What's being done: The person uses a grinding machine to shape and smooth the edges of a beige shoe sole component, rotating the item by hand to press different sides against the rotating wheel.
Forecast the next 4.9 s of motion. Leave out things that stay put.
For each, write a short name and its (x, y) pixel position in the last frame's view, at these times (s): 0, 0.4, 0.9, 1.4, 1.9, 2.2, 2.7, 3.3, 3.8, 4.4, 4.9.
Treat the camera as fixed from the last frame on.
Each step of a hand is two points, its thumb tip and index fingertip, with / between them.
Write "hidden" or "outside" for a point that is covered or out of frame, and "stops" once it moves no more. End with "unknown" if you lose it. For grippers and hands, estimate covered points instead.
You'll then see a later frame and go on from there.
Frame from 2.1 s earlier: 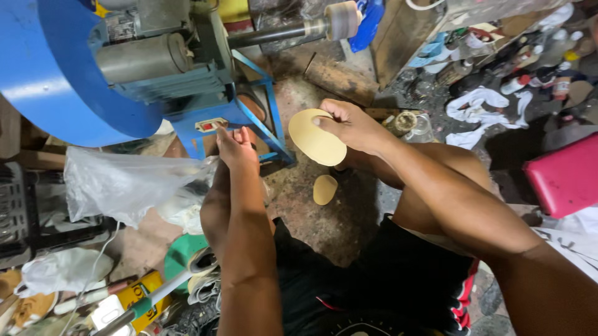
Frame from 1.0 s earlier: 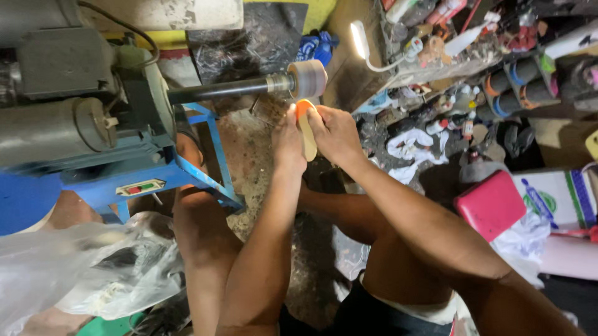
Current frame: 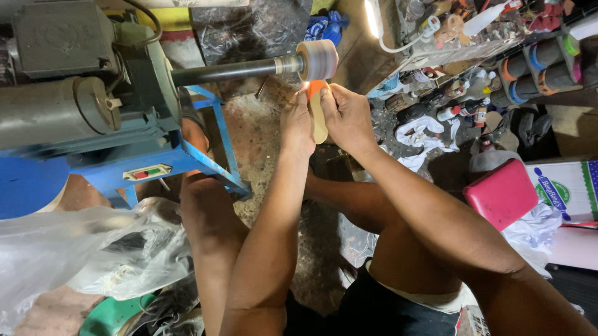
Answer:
left hand: (302, 86)/(315, 84) (301, 92)/(310, 90) (298, 90)/(308, 86) (302, 90)/(310, 85) (304, 92)/(312, 87) (307, 93)/(314, 86) (313, 93)/(317, 89) (302, 90)/(312, 85) (305, 90)/(316, 85) (305, 97)/(312, 91) (304, 95)/(310, 92)
right hand: (323, 91)/(325, 101) (322, 99)/(319, 106) (317, 87)/(314, 90) (320, 92)/(315, 91) (321, 98)/(319, 97) (323, 101)/(320, 98) (326, 101)/(323, 98) (321, 87)/(323, 95) (322, 92)/(320, 91) (324, 98)/(321, 94) (320, 94)/(317, 90)

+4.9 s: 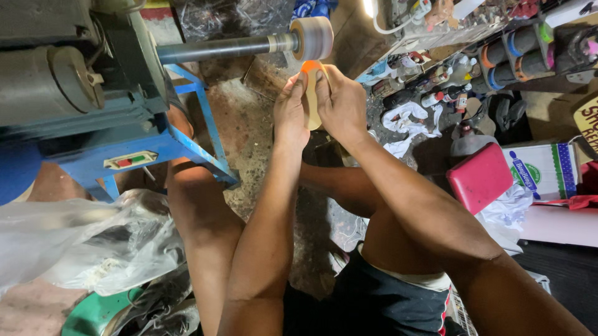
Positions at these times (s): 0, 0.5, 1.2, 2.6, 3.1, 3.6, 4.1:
right hand: (319, 73)/(315, 69) (323, 79)/(318, 76) (310, 73)/(309, 72) (306, 71)/(306, 70) (311, 77)/(306, 71) (311, 70)/(309, 71) (313, 71)/(311, 68)

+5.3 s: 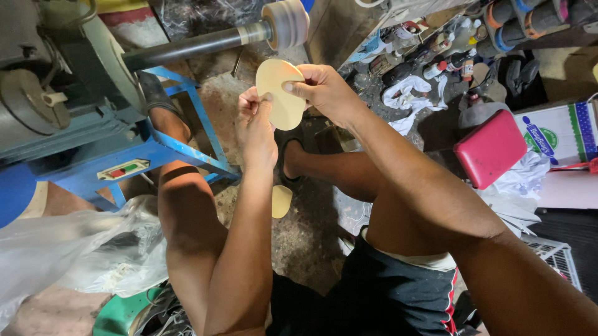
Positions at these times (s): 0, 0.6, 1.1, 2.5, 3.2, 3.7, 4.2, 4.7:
beige oval shoe sole piece: (281, 94) (282, 83) (282, 82) (279, 79) (280, 77) (373, 116) (327, 180) (250, 215)
white and green pedestal fan: (124, 312) (124, 312) (124, 312) (124, 312) (124, 312) (124, 312) outside outside
left hand: (267, 95)/(261, 92) (268, 77)/(277, 68) (269, 63)/(279, 58) (264, 71)/(267, 67) (269, 73)/(273, 67) (276, 209)/(278, 199) outside outside
right hand: (286, 86)/(281, 87) (287, 71)/(288, 78) (286, 60)/(286, 59) (286, 69)/(274, 56) (291, 65)/(277, 48) (383, 107)/(374, 101) (328, 181)/(317, 165) (247, 220)/(233, 195)

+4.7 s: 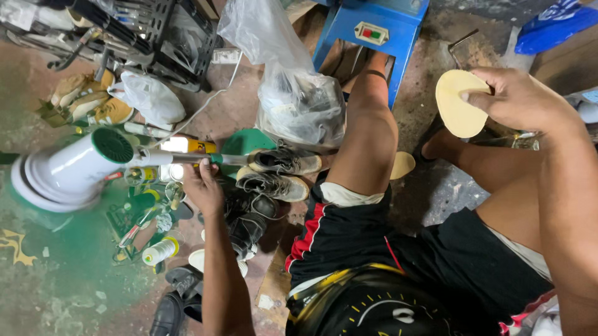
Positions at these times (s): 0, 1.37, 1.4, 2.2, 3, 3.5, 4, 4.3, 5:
beige oval shoe sole piece: (462, 103) (474, 93) (476, 93) (522, 73) (556, 25) (575, 21) (578, 27) (562, 46) (559, 29)
white and green pedestal fan: (213, 160) (228, 153) (230, 153) (395, 83) stops
left hand: (204, 160)/(203, 156) (213, 158)/(208, 158) (215, 158)/(211, 157) (292, 151)/(301, 136) (548, 22)/(551, 21) (570, 13)/(574, 11) (563, 27)/(566, 22) (557, 39)/(554, 33) (535, 29)/(531, 30)
right hand: (464, 100)/(462, 82) (484, 84)/(473, 71) (487, 82)/(477, 69) (538, 61)/(532, 48) (575, 19)/(569, 5) outside outside (588, 35)/(579, 23) (581, 28)/(579, 12)

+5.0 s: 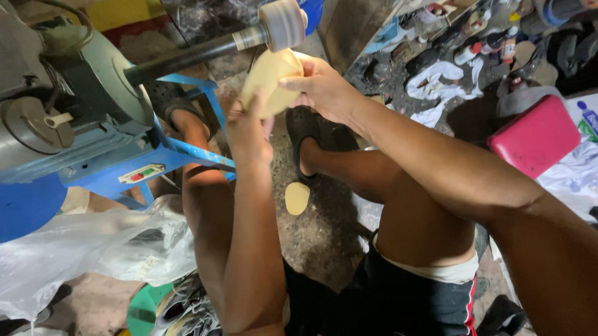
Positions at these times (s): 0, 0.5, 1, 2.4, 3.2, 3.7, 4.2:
beige oval shoe sole piece: (272, 82) (257, 68) (266, 76) (274, 86) (280, 82) (296, 112) (274, 80)
left hand: (256, 91)/(257, 88) (235, 69)/(238, 66) (247, 84)/(249, 80) (267, 98)/(253, 81) (270, 96)/(259, 79) (272, 86)/(278, 84) (259, 84)/(260, 74)
right hand: (281, 81)/(270, 64) (270, 64)/(263, 50) (279, 76)/(270, 58) (279, 80)/(268, 61) (285, 69)/(274, 57) (288, 107)/(283, 104) (279, 66)/(273, 58)

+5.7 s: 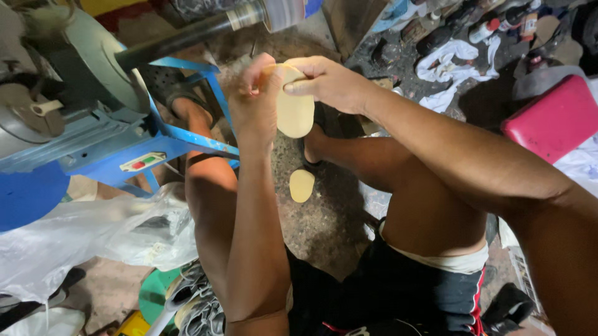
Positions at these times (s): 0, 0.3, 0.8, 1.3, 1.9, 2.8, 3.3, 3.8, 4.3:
beige oval shoe sole piece: (292, 100) (294, 91) (277, 54) (282, 55) (281, 52) (282, 69) (274, 54) (278, 60) (279, 64)
left hand: (274, 76)/(265, 64) (257, 66)/(267, 66) (253, 54)/(255, 43) (262, 60)/(260, 43) (259, 56)/(260, 38) (260, 66)/(260, 49) (259, 54)/(259, 35) (264, 61)/(261, 43) (264, 60)/(263, 42)
right hand: (287, 91)/(275, 84) (289, 77)/(275, 75) (286, 44)/(271, 32) (293, 49)/(275, 29) (292, 38)/(280, 27) (292, 56)/(274, 41) (285, 45)/(273, 34) (290, 51)/(275, 35) (289, 57)/(272, 39)

